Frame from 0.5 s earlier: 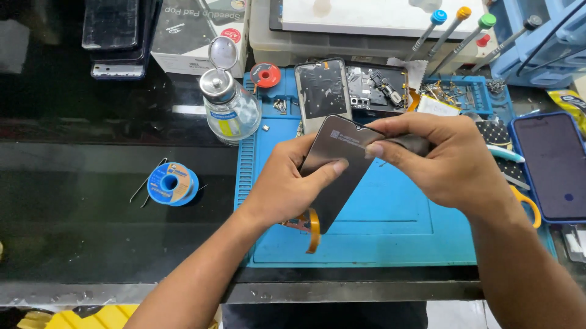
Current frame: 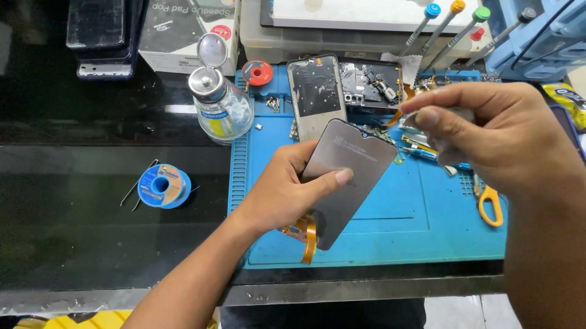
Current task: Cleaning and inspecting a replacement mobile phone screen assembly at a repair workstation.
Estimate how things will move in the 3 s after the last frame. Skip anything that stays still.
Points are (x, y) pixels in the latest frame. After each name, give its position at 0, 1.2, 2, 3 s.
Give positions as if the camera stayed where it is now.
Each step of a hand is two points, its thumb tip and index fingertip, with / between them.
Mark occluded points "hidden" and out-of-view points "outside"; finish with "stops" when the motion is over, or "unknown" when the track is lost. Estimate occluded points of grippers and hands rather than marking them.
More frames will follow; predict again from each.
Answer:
black phone screen assembly with orange flex cable: (342, 183) (343, 182) (355, 199) (348, 197)
small grey cleaning cloth: (452, 126) (417, 137) (400, 140) (403, 149)
left hand: (345, 174)/(342, 175) (350, 178)/(354, 174) (364, 199)/(351, 205) (355, 198)/(347, 202)
right hand: (419, 116)/(404, 113) (372, 144)/(373, 153) (361, 139)/(359, 151) (365, 150)/(363, 165)

